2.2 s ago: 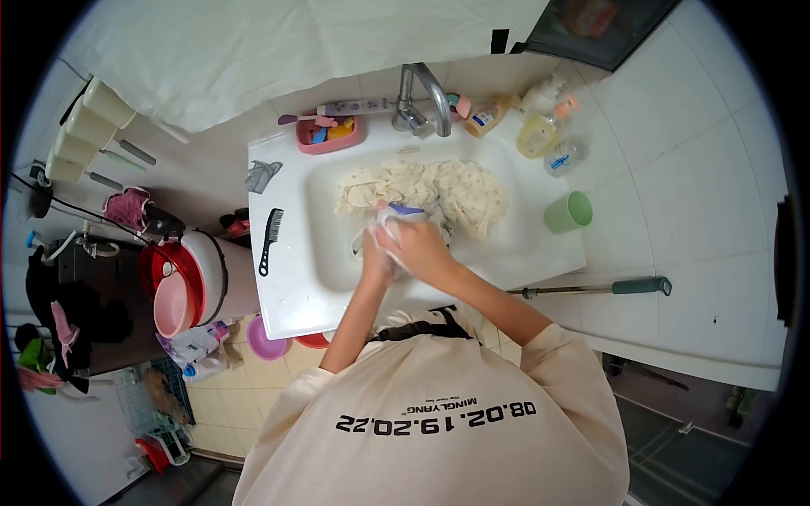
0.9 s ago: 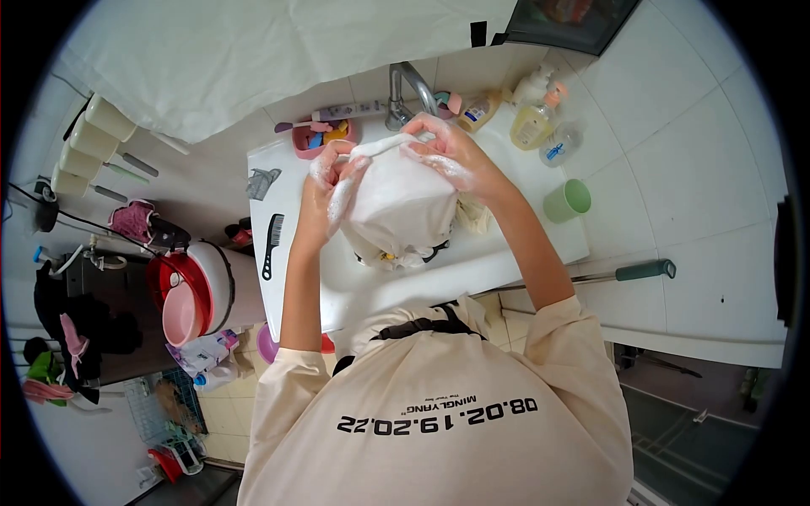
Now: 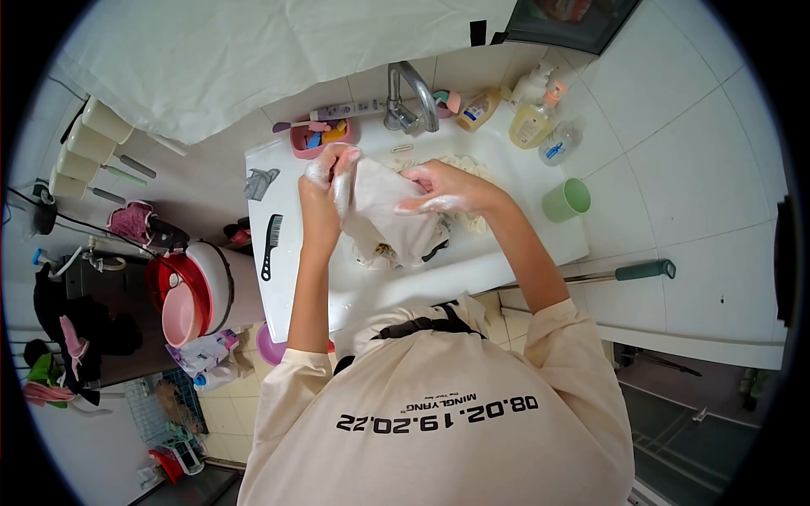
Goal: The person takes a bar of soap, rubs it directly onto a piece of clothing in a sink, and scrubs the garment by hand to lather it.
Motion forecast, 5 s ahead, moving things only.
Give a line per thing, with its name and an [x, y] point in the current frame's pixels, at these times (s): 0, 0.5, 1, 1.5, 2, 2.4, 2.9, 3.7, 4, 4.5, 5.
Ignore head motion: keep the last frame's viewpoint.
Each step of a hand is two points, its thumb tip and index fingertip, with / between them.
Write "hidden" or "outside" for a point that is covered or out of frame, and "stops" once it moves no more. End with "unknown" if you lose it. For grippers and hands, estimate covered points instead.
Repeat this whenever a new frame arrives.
white garment with yellow and black print: [392, 215] [396, 212] [396, 210] [391, 211] [389, 205] [396, 210] [391, 217] [392, 218] [395, 222] [396, 234] [397, 231]
left hand: [357, 154]/[355, 162] [366, 170]/[367, 178] [363, 168]/[362, 171] [359, 174]/[361, 182] [345, 145]/[340, 148] [361, 177]/[365, 180] [361, 184]/[362, 198] [360, 196]/[353, 195] [367, 187]/[374, 201] [363, 195]/[385, 214] [367, 185]/[387, 210]
right hand: [401, 210]/[393, 194] [409, 175]/[413, 165] [401, 164]/[407, 161] [398, 155]/[401, 156] [403, 171]/[403, 177] [407, 160]/[398, 153] [403, 185]/[390, 164] [407, 184]/[408, 185] [393, 180]/[396, 190] [372, 194]/[390, 210] [383, 179]/[392, 183]

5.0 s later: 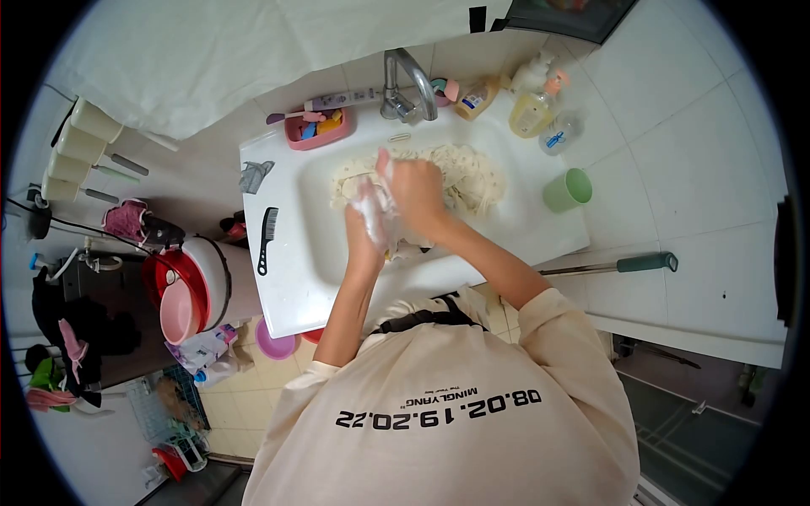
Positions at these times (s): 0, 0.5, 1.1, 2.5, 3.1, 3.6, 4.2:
left hand: [363, 176]/[385, 201] [358, 173]/[371, 197] [368, 175]/[386, 194] [362, 177]/[380, 172] [353, 173]/[376, 173] [352, 175]/[364, 170] [351, 178]/[367, 178]
right hand: [380, 170]/[389, 174] [394, 190]/[398, 195] [381, 188]/[386, 182] [380, 181]/[390, 184] [369, 188]/[381, 188] [366, 184]/[382, 193] [361, 189]/[376, 197]

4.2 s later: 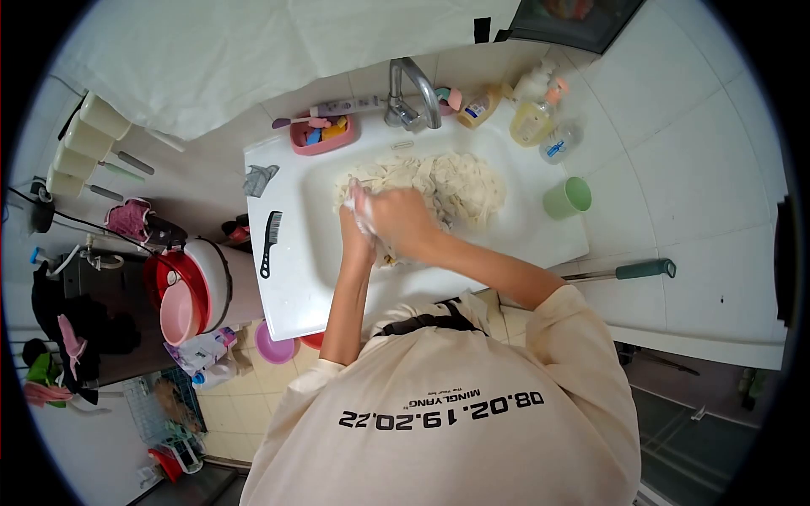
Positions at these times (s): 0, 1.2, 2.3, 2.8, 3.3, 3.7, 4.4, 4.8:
white garment with yellow and black print: [390, 231] [396, 231] [388, 194] [387, 190] [397, 177] [392, 187] [384, 184] [382, 176]
left hand: [357, 183]/[372, 184] [370, 185]/[389, 193] [346, 136]/[350, 119] [347, 107]/[337, 101] [364, 134]/[355, 147] [365, 113]/[367, 119] [351, 101]/[375, 108] [324, 93]/[351, 95]
right hand: [367, 195]/[380, 202] [378, 187]/[389, 190] [404, 132]/[403, 129] [401, 126]/[399, 127] [414, 87]/[416, 87] [388, 149]/[425, 150] [424, 193]/[429, 175] [434, 177]/[409, 148]

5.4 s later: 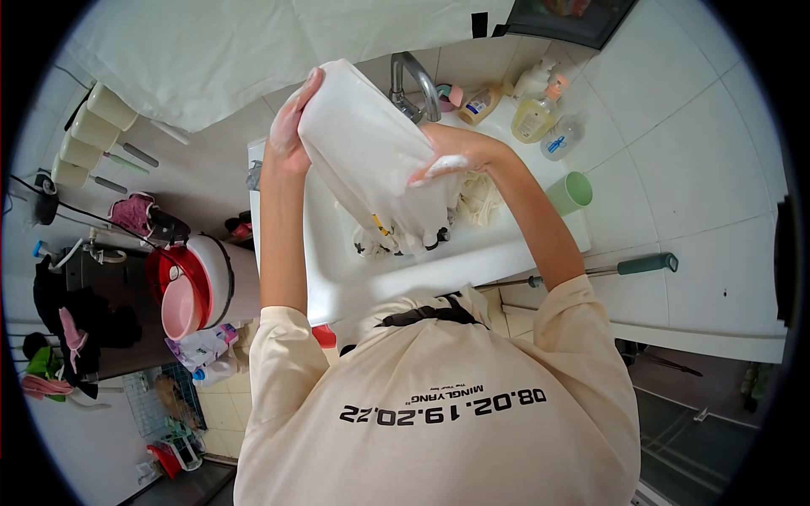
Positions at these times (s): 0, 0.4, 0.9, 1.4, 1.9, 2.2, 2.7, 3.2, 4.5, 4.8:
white garment with yellow and black print: [377, 162] [389, 171] [387, 174] [386, 175] [389, 182] [393, 174] [397, 184] [396, 228] [391, 220] [393, 221]
left hand: [313, 74]/[339, 76] [353, 119]/[342, 89] [334, 122]/[330, 126] [329, 143]/[337, 141] [344, 127]/[339, 128] [342, 112]/[338, 116] [368, 137]/[371, 152] [372, 170]/[389, 170] [360, 168]/[382, 170] [363, 162]/[381, 165]
right hand: [412, 186]/[399, 159] [401, 145]/[404, 147] [422, 121]/[416, 117] [427, 137]/[415, 126] [422, 120]/[419, 123] [419, 101]/[414, 105] [406, 115]/[414, 123] [365, 177]/[383, 183] [369, 188]/[381, 191] [373, 190]/[383, 192]

